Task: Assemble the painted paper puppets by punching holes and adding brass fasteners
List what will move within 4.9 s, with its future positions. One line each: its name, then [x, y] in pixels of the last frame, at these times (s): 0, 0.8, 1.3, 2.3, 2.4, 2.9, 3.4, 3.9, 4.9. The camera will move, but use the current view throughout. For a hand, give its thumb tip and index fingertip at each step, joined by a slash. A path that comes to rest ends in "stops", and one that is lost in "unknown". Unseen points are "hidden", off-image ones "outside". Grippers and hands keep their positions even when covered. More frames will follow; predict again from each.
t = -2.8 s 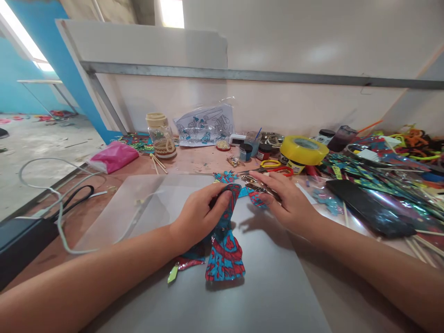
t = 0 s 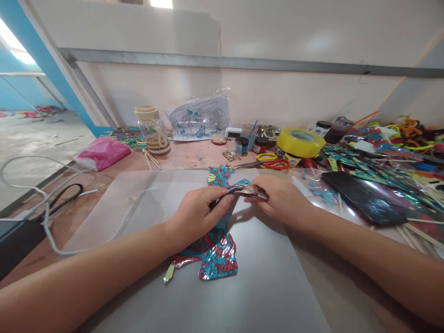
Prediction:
metal hole punch pliers: [250, 191] [248, 186] [257, 184] [251, 183] stops
blue and red puppet skirt piece: [223, 203] [199, 208] [190, 208] [193, 212] stops
small clear bag of brass fasteners: [230, 155] [230, 155] [230, 155] [230, 155] [230, 155] [230, 155] [231, 154] [213, 139] [206, 168]
left hand: [230, 197]/[230, 206] [216, 183]/[201, 198] [189, 197]/[182, 183] [212, 183]/[209, 186] [212, 181]/[209, 184] [212, 180]/[209, 183] [211, 181]/[209, 184] [204, 158]/[205, 154] [207, 165]/[207, 166]
right hand: [250, 196]/[255, 197] [247, 194]/[254, 188] [276, 179]/[273, 174] [236, 146]/[239, 145] [239, 145]/[239, 146] [238, 146]/[237, 142] [241, 153]/[241, 150] [219, 133]/[223, 135] [220, 158]/[208, 161]

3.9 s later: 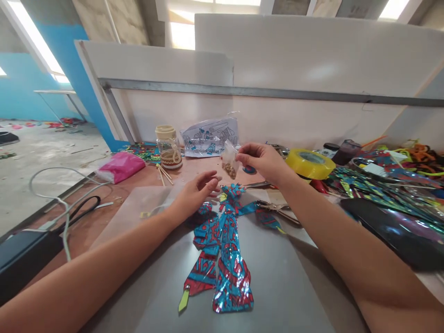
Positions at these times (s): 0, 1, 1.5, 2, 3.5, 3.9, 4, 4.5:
blue and red jointed puppet body: [229, 245] [229, 245] [229, 245] [229, 245] [229, 245] [229, 245] [229, 247] [234, 226]
small clear bag of brass fasteners: [230, 162] [222, 188] [223, 189] [222, 193] [248, 167] stops
left hand: [219, 179]/[218, 173] [222, 185]/[220, 185] [223, 186]/[219, 189] [223, 189]/[220, 190] [208, 230]/[205, 207] [203, 210]/[204, 201] [202, 209]/[205, 197] [209, 222]/[209, 205]
right hand: [235, 156]/[238, 158] [234, 178]/[222, 180] [229, 183]/[222, 185] [221, 185]/[216, 186] [237, 176]/[241, 180] [212, 231]/[216, 232] [218, 254]/[220, 255] [241, 253]/[238, 257]

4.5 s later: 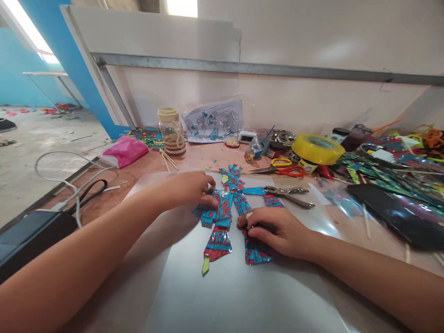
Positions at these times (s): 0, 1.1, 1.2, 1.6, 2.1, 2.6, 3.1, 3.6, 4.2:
blue and red jointed puppet body: [240, 208] [249, 210] [249, 210] [248, 213] [248, 212] [245, 212] [243, 209] [241, 204] [243, 205]
blue and red puppet skirt piece: [215, 209] [255, 212] [255, 212] [254, 214] [252, 210] [239, 197] [236, 193] [237, 189] [246, 193]
left hand: [217, 204]/[215, 188] [251, 200]/[249, 193] [253, 201]/[249, 199] [250, 200]/[252, 201] [249, 195]/[248, 199] [233, 183]/[236, 176] [232, 179]/[235, 174] [234, 176]/[233, 169] [238, 182]/[239, 173]
right hand: [250, 231]/[246, 235] [266, 207]/[264, 210] [264, 208]/[262, 210] [262, 205]/[261, 208] [271, 227]/[272, 234] [297, 260]/[298, 267] [298, 258]/[297, 263] [294, 263]/[298, 271] [277, 224]/[276, 229]

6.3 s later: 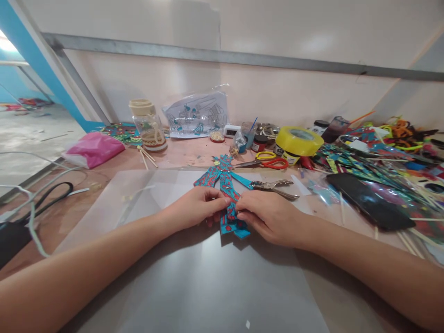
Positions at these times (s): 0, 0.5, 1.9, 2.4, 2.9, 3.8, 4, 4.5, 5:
blue and red puppet skirt piece: [233, 221] [232, 229] [233, 227] [233, 230] [232, 236] [232, 235] [232, 236] [232, 226] [241, 235]
small brass fastener: [248, 324] [248, 324] hidden [251, 228] [237, 218] [233, 214] [234, 214] [231, 207] [238, 195]
left hand: [234, 202]/[226, 214] [236, 208]/[225, 219] [236, 208]/[222, 219] [235, 207]/[224, 219] [236, 215]/[225, 225] [237, 216]/[224, 224] [237, 216]/[225, 225] [234, 202]/[224, 214] [238, 224]/[233, 218]

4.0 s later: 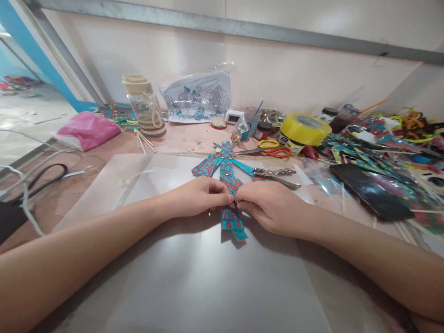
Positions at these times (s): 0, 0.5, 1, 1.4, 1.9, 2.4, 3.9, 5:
blue and red puppet skirt piece: [232, 221] [233, 212] [241, 220] [232, 218] [227, 227] [226, 227] [225, 220] [221, 221]
small brass fastener: [234, 201] [233, 193] [239, 181] [240, 181] [234, 193] [234, 195] [233, 187] [234, 189]
left hand: [238, 202]/[225, 211] [236, 188]/[224, 200] [239, 210]/[234, 204] [237, 194]/[223, 206] [240, 205]/[226, 215] [240, 206]/[228, 216] [237, 197]/[230, 205] [240, 194]/[235, 195]
right hand: [239, 204]/[241, 213] [244, 202]/[233, 196] [251, 186]/[241, 184] [249, 186]/[241, 183] [246, 196]/[236, 194] [246, 197]/[237, 195] [240, 189]/[237, 188] [243, 193]/[234, 189]

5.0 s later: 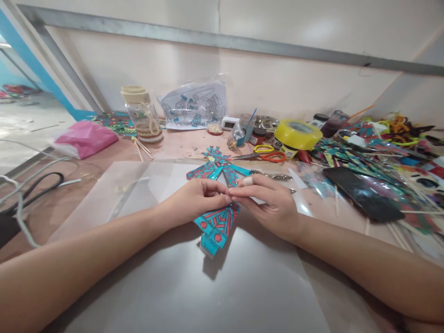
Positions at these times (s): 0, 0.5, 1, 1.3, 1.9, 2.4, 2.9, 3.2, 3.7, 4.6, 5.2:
blue and red jointed puppet body: [223, 171] [223, 171] [223, 171] [223, 171] [224, 171] [223, 169] [219, 165] [219, 168] [219, 167] [222, 169] [223, 181]
blue and red puppet skirt piece: [216, 227] [220, 225] [220, 227] [222, 223] [221, 218] [217, 206] [239, 172] [236, 172] [237, 180] [233, 183] [213, 249]
small brass fastener: [230, 194] [228, 193] [233, 190] [233, 191] [230, 192] [225, 187] hidden hidden hidden hidden [217, 219]
left hand: [234, 199]/[230, 200] [224, 199]/[228, 202] [230, 201]/[234, 195] [231, 197]/[224, 206] [231, 193]/[224, 200] [228, 186]/[220, 193] [233, 196]/[225, 188] [228, 193]/[224, 197] [225, 197]/[219, 204] [225, 200]/[222, 204] [202, 193]/[196, 179]
right hand: [237, 198]/[228, 194] [234, 197]/[230, 195] [238, 194]/[235, 191] [237, 193]/[235, 191] [235, 198]/[234, 198] [237, 199]/[227, 189] [238, 186]/[233, 190] [236, 189]/[234, 196] [230, 201]/[226, 190] [236, 195]/[230, 195] [232, 225]/[218, 228]

